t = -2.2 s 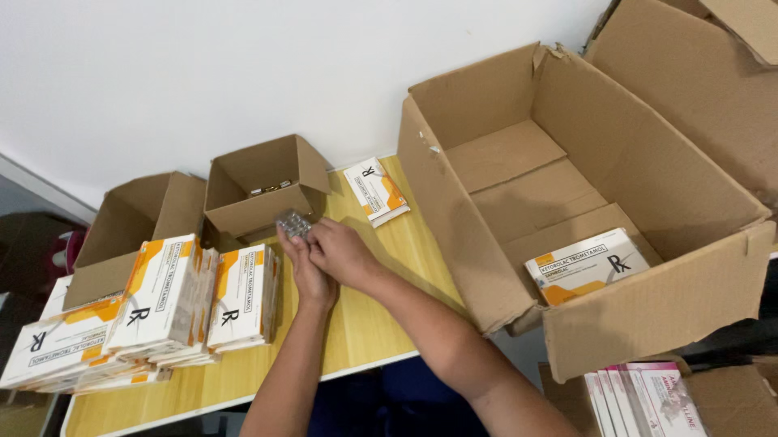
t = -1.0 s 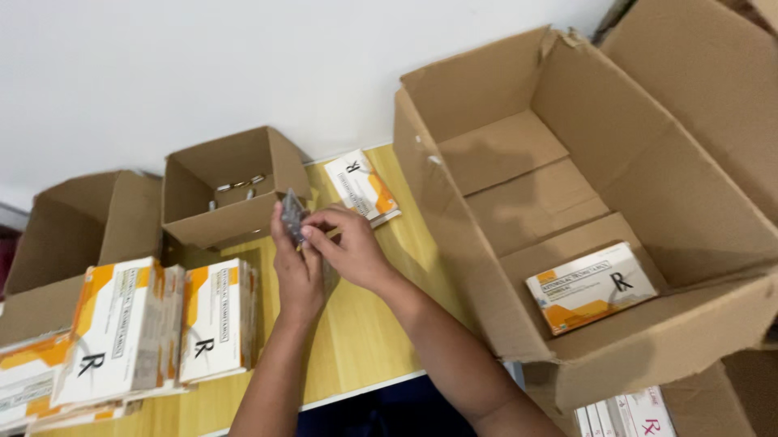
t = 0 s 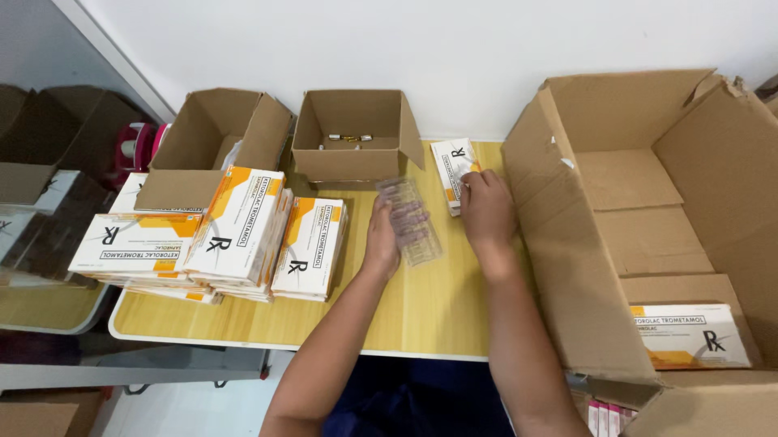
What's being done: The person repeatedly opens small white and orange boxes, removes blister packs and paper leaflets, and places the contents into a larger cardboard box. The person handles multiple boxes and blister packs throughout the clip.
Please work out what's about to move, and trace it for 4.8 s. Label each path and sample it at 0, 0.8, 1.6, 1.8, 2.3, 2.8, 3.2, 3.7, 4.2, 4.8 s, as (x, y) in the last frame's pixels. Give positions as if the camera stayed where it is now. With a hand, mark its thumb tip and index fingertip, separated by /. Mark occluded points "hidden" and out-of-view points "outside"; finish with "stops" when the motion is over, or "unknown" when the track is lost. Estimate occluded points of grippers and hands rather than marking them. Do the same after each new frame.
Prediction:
clear plastic ampoule tray: (410, 222) (412, 251) (411, 234) (405, 225) (398, 216) (394, 214) (395, 224) stops
small cardboard box of ampoules: (353, 137) (353, 137) (352, 127) (356, 123) (362, 129) (368, 131) (370, 132) (369, 136) (365, 135) (372, 137)
left hand: (387, 202)/(396, 187) (394, 260)/(398, 241) (432, 273)/(415, 245) (435, 255)/(418, 224) (427, 238)/(416, 222) (411, 243)/(414, 235) (384, 194)/(383, 190) (366, 175)/(351, 157) (365, 177)/(358, 166) (371, 180)/(368, 170)
right hand: (464, 185)/(466, 180) (437, 162)/(440, 152) (369, 163)/(369, 157) (373, 163)/(367, 156) (382, 176)/(377, 172) (391, 175)/(390, 174) (398, 184)/(390, 175) (387, 182)/(376, 168) (370, 153)/(366, 143) (417, 196)/(415, 187)

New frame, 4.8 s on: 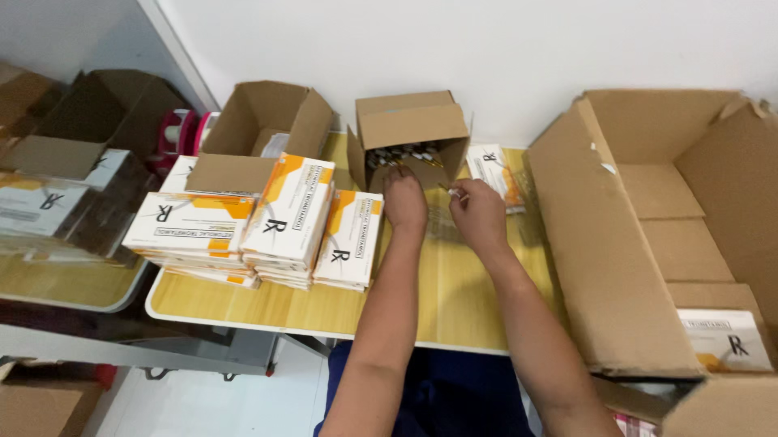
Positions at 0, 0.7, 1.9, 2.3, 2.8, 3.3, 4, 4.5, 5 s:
clear plastic ampoule tray: (442, 226) (456, 267) (455, 256) (467, 265) (466, 262) (446, 251) (446, 250) (463, 247) (465, 261)
amber ampoule with white label: (451, 191) (487, 248) (448, 265) (430, 271) (428, 271) (427, 263) stops
amber ampoule with white label: hidden hidden hidden hidden hidden hidden hidden (436, 203) (450, 255)
left hand: (406, 180)/(403, 171) (417, 273)/(424, 262) (424, 281)/(430, 270) (421, 285)/(431, 273) (424, 284)/(429, 274) (432, 278)/(430, 265) (426, 247)/(426, 229) (421, 219)/(419, 199) (423, 244)/(422, 235)
right hand: (455, 197)/(453, 188) (486, 246)/(481, 237) (449, 261)/(448, 253) (437, 270)/(437, 263) (438, 272)/(433, 270) (429, 175)/(424, 168) (423, 171)/(419, 165) (439, 207)/(436, 199) (452, 245)/(445, 241)

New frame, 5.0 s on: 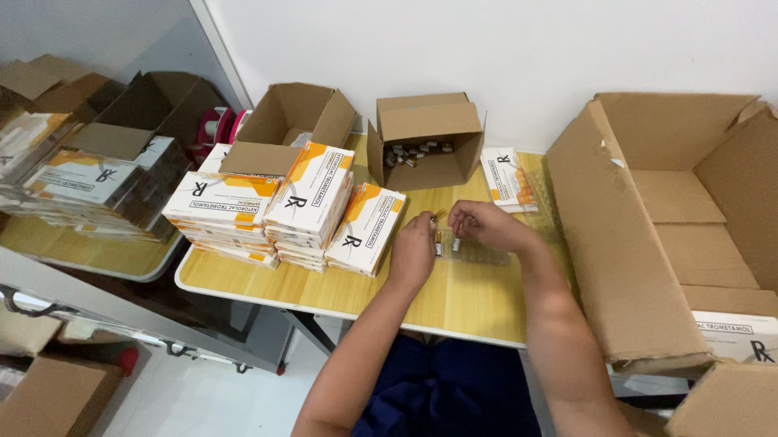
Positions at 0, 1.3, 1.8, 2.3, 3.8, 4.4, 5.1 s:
left hand: (431, 226)/(431, 218) (444, 242)/(440, 226) (444, 240)/(437, 228) (443, 241)/(436, 220) (435, 216)/(436, 220) (441, 220)/(438, 224) (460, 247)/(459, 230)
right hand: (459, 230)/(453, 226) (461, 229)/(458, 228) (445, 235)/(445, 229) (443, 193)/(446, 188) (452, 224)/(452, 216) (454, 235)/(450, 219) (469, 221)/(471, 220)

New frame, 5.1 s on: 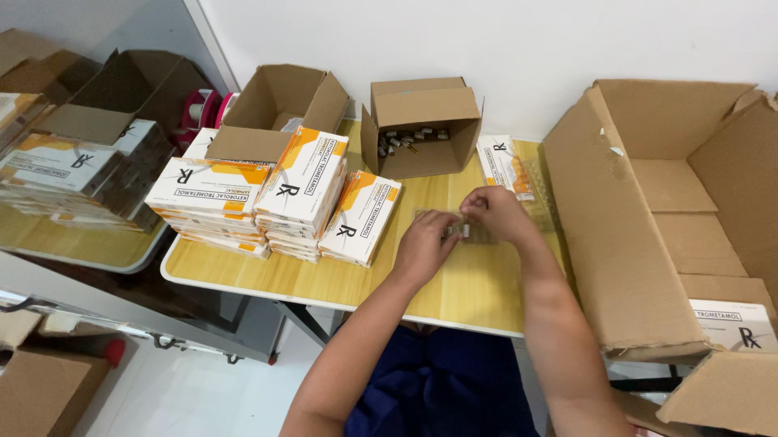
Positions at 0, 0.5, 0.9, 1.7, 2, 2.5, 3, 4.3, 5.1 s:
clear plastic ampoule tray: (459, 227) (446, 226) (431, 219) (435, 215) (435, 210) (427, 207) (433, 210) (421, 206) (438, 216)
left hand: (458, 237)/(456, 220) (451, 243)/(449, 242) (444, 244)/(444, 243) (435, 235)/(444, 221) (441, 236)/(446, 225) (444, 241)/(448, 232) (441, 240)/(444, 232) (439, 232)/(441, 228) (450, 234)/(454, 225)
right hand: (466, 210)/(468, 209) (450, 201)/(456, 195) (415, 152)/(413, 146) (458, 210)/(449, 211) (455, 186)/(450, 182) (410, 143)/(409, 138) (429, 153)/(427, 139) (389, 155)/(387, 143) (476, 223)/(476, 216)

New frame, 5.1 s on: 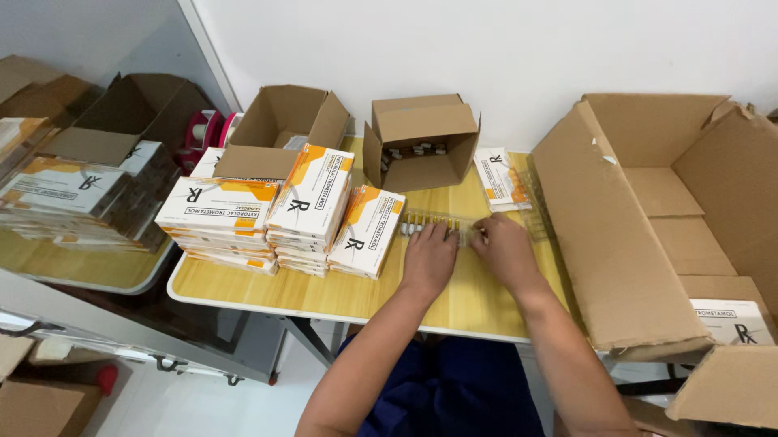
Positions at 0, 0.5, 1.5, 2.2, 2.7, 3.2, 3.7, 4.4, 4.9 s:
clear plastic ampoule tray: (439, 227) (439, 233) (434, 232) (436, 233) (439, 234) (448, 240) (438, 222) stops
amber ampoule with white label: hidden hidden hidden (450, 188) (470, 232) (477, 239) (464, 224) stops
left hand: (451, 245)/(455, 235) (451, 244)/(453, 237) (445, 248)/(452, 242) (447, 249)/(451, 243) (450, 249)/(457, 240) (464, 252)/(469, 240) (280, 93)/(280, 89) (297, 143)/(303, 128) (290, 139)/(300, 113)
right hand: (476, 233)/(475, 226) (470, 234)/(469, 225) (425, 192)/(428, 194) (456, 190)/(452, 181) (475, 248)/(476, 244) (484, 236)/(483, 232) (467, 224)/(470, 215) (460, 229)/(460, 224) (455, 230)/(457, 224)

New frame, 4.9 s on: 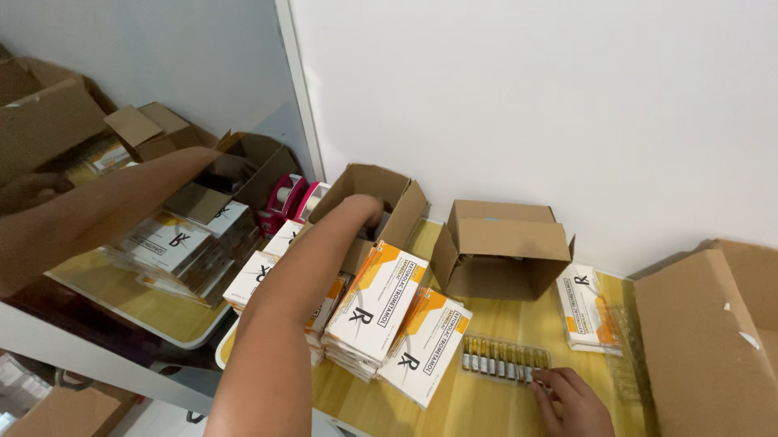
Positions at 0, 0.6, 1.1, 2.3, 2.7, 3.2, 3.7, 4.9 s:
clear plastic ampoule tray: (506, 362) (508, 382) (530, 399) (560, 418) (553, 413) (588, 394) (647, 388) (657, 389)
folded white paper leaflet: hidden (403, 162) outside (541, 410) (539, 406) (580, 382) (641, 374) (653, 374)
white and orange medicine carton: (588, 310) (588, 310) (588, 310) (588, 310) (588, 310) (588, 310) (588, 310) (563, 373)
left hand: (371, 231)/(386, 205) (386, 197)/(380, 123) outside (531, 385)/(513, 356) (530, 382)/(516, 355) (570, 353)/(566, 325) (582, 336)/(570, 319) outside
right hand: (533, 384)/(537, 377) (535, 408)/(540, 389) (555, 425)/(544, 393) outside/(580, 400) outside/(565, 416) (591, 430)/(613, 402) (630, 408)/(663, 395) (640, 405)/(673, 396)

